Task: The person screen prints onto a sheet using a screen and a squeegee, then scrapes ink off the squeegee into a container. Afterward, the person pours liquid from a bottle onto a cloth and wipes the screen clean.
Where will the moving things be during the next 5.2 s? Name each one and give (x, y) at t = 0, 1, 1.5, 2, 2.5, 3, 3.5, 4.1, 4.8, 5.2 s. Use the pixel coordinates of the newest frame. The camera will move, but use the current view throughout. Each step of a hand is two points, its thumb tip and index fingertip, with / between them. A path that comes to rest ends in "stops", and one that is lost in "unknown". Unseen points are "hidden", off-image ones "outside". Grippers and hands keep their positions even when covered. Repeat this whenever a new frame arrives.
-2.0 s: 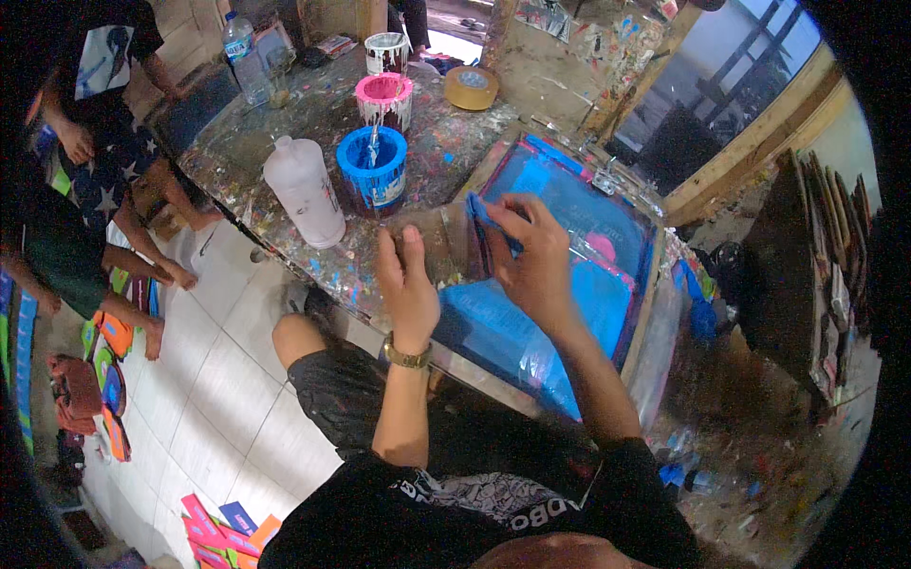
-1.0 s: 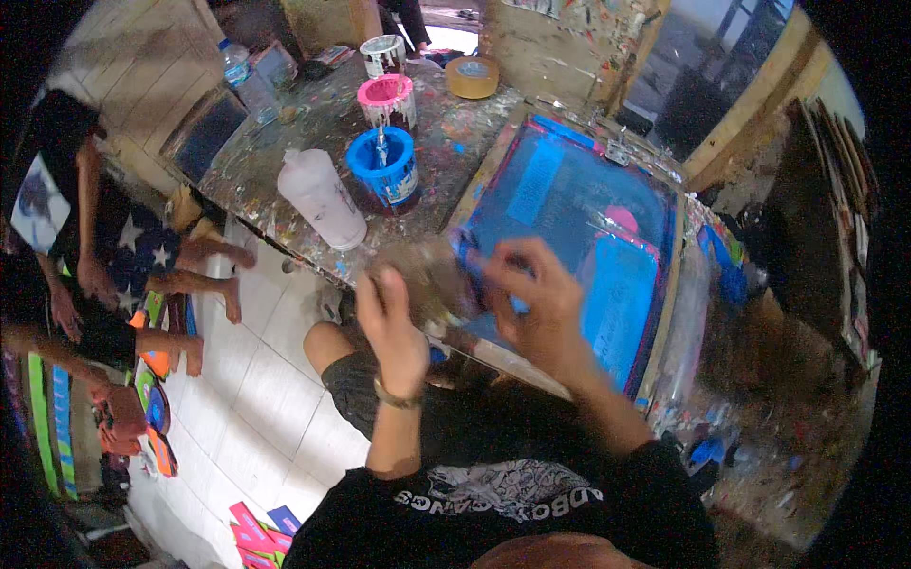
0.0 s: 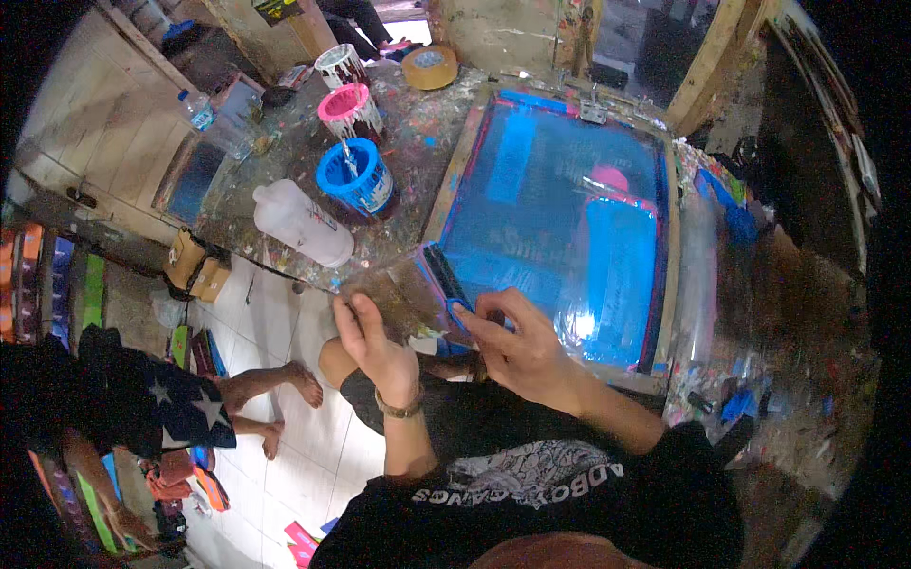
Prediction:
wooden squeegee: (406, 294) (396, 312) (398, 316) (402, 323) (407, 331) (422, 321) (426, 323) (388, 303) (396, 323) (250, 271)
small blue rag: (458, 312) (442, 301) (460, 346) (442, 369) (451, 365) (486, 321) (472, 298) (448, 322) (428, 292) (570, 301)
left hand: (381, 308)/(364, 293) (357, 314)/(357, 295) (360, 294)/(392, 283) (379, 308)/(416, 302) (385, 312)/(408, 294) (370, 298)/(393, 294) (376, 296)/(394, 298) (338, 295)/(362, 289) (348, 310)/(365, 311) (233, 280)/(253, 281)
right hand: (478, 331)/(458, 290) (464, 330)/(445, 298) (432, 325)/(435, 307) (452, 359)/(431, 339) (458, 349)/(445, 327) (457, 325)/(459, 305) (475, 320)/(458, 278) (470, 350)/(431, 304) (448, 342)/(414, 294) (555, 310)/(548, 302)

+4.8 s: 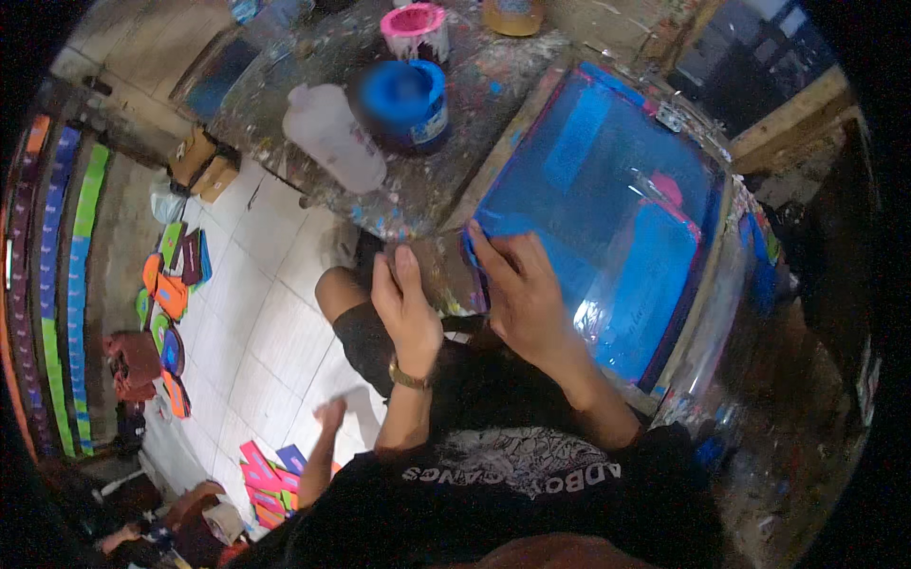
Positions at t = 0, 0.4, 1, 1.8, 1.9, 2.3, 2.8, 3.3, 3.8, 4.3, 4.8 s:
wooden squeegee: (438, 272) (270, 168) hidden hidden hidden hidden hidden hidden hidden hidden hidden
small blue rag: (474, 245) (614, 303) (647, 360) (485, 95) stops
ink-stained clear tape sheet: (643, 292) (643, 292) (643, 292) (643, 292) (643, 292) (669, 303) (667, 294) (682, 314) (673, 316) (687, 331) (687, 331)
left hand: (390, 242)/(405, 247) (251, 173)/(273, 178) (282, 108)/(276, 120) (520, 249)/(478, 202) (522, 249)/(481, 203) (513, 249)/(476, 203) unknown
right hand: (489, 308)/(474, 247) (601, 309)/(596, 298) (652, 365)/(651, 344) (632, 167)/(649, 160) (638, 188)/(651, 184) (657, 238)/(662, 235) (670, 281)/(682, 281) (671, 235)/(679, 240) (670, 246)/(675, 252) (668, 212)/(670, 224) (659, 241)/(652, 234)

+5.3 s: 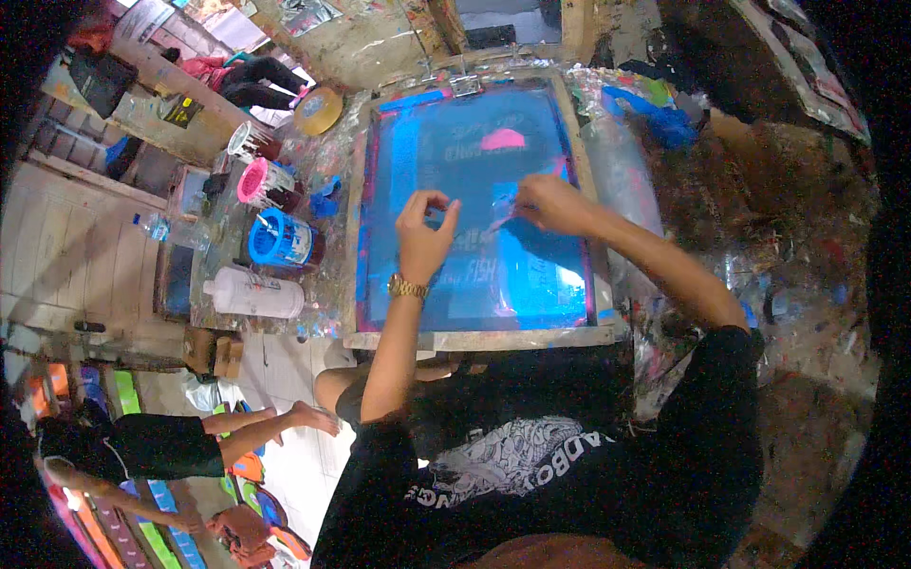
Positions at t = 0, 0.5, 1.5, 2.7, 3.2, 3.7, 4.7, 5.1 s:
ink-stained clear tape sheet: (541, 256) (532, 254) (591, 297) (426, 76) (184, 115) hidden hidden hidden
left hand: (457, 205)/(444, 200) (443, 220)/(436, 218) (443, 216)/(439, 212) (389, 266)/(375, 260) (390, 301)/(359, 294) (396, 309)/(370, 302) (375, 309)/(346, 299) (365, 312)/(340, 298)
right hand: (520, 213)/(520, 207) (571, 262)/(558, 252) (639, 364)/(630, 350) outside (192, 28)/(195, 19) (229, 55)/(220, 51) (645, 168)/(653, 161) (670, 124)/(675, 115)

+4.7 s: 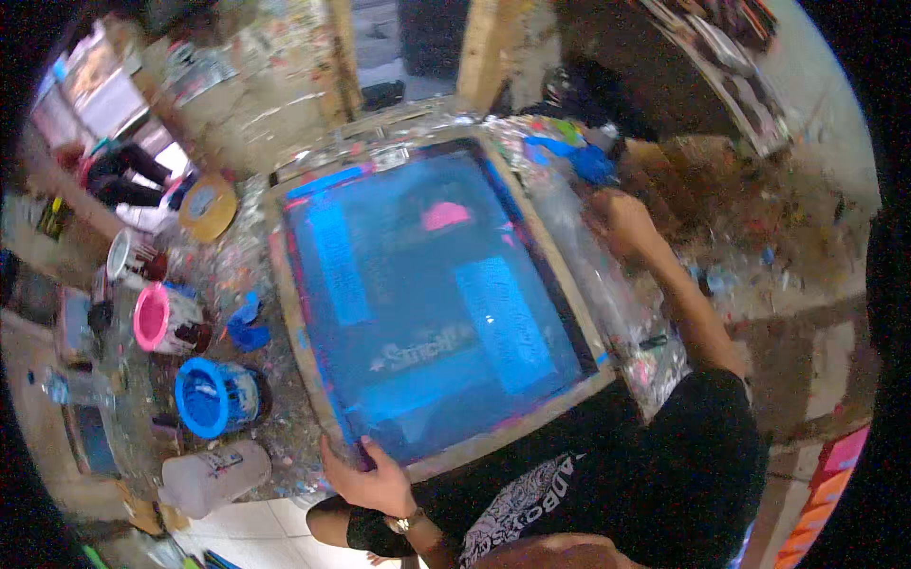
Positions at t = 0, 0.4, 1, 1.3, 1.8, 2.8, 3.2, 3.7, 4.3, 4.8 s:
blue wiping cloth: (592, 165) (596, 164) (643, 130) (631, 196) (534, 356) (518, 372) (513, 364) (514, 365) (514, 359) (539, 283)
translucent white squeeze bottle: (215, 477) (215, 477) (215, 477) (204, 488) (302, 482) (450, 419) (450, 409) (453, 408) (445, 404) (247, 486)
left hand: (365, 441)/(326, 441) (352, 447)/(317, 441) (344, 454)/(306, 461) (239, 460)/(204, 494) (336, 477)/(256, 492) (396, 453)/(411, 375) (382, 443)/(411, 364) (382, 443)/(416, 359) (377, 437)/(410, 351) (276, 459)/(230, 473)
right hand: (592, 214)/(595, 205) (595, 163)/(596, 152) (628, 137)/(618, 131) (633, 190)/(618, 170) (528, 349)/(511, 337) (508, 381)/(489, 348) (506, 377)/(486, 341) (508, 377)/(490, 340) (508, 371)/(488, 333) (532, 290)/(512, 261)

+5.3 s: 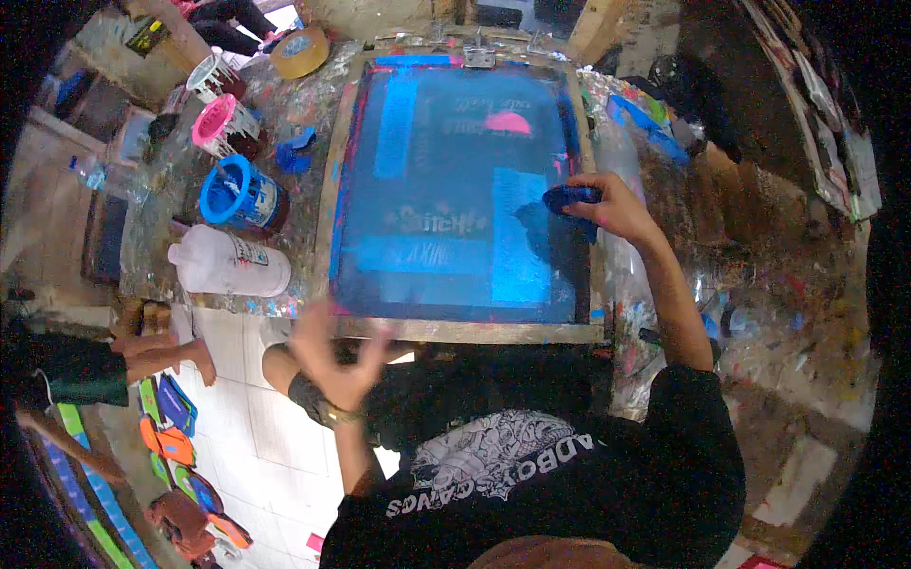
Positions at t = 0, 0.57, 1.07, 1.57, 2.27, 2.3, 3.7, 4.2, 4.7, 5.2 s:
blue wiping cloth: (572, 203) (518, 188) (548, 291) (551, 186) (491, 178) (482, 204) (370, 227) (426, 223) (498, 276) (551, 309)
left hand: (377, 329)/(330, 306) (431, 352)/(402, 322) (432, 356)/(401, 327) (432, 356)/(401, 326) (433, 355)/(402, 327) (432, 355)/(400, 327) (442, 352)/(409, 323) (441, 350)/(410, 323) (437, 352)/(407, 322) (435, 354)/(402, 325)
right hand: (569, 209)/(560, 193) (533, 281)/(507, 267) (557, 278)/(531, 265) (551, 213)/(549, 207) (513, 238)/(490, 224) (509, 249)/(482, 236) (393, 258)/(368, 254) (451, 282)/(417, 274) (518, 293)/(492, 289) (572, 316)/(561, 312)

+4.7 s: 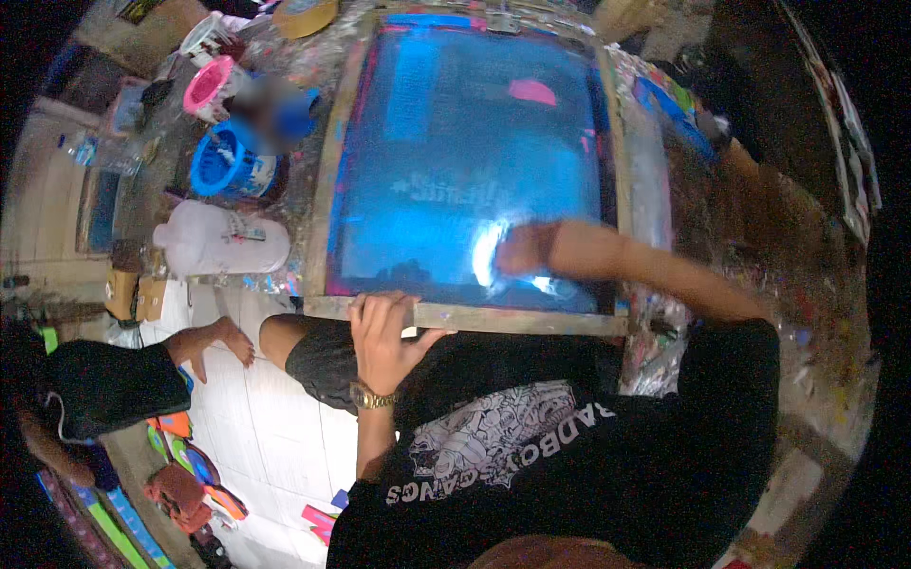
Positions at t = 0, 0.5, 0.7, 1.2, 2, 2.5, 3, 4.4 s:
blue wiping cloth: (510, 252) (562, 289) (559, 234) (565, 181) (575, 140) (578, 130) (511, 176) (450, 276)
wood-framed blue printing screen: (470, 168) (482, 173) (488, 172) (488, 169) (489, 163) (489, 165) (480, 163) (464, 165)
right hand: (530, 271)/(502, 266) (583, 298)/(572, 293) (581, 278)/(569, 274) (565, 194)/(572, 192) (568, 161)/(572, 161) (565, 149)/(570, 153) (535, 171)/(519, 160) (484, 248)/(459, 244)

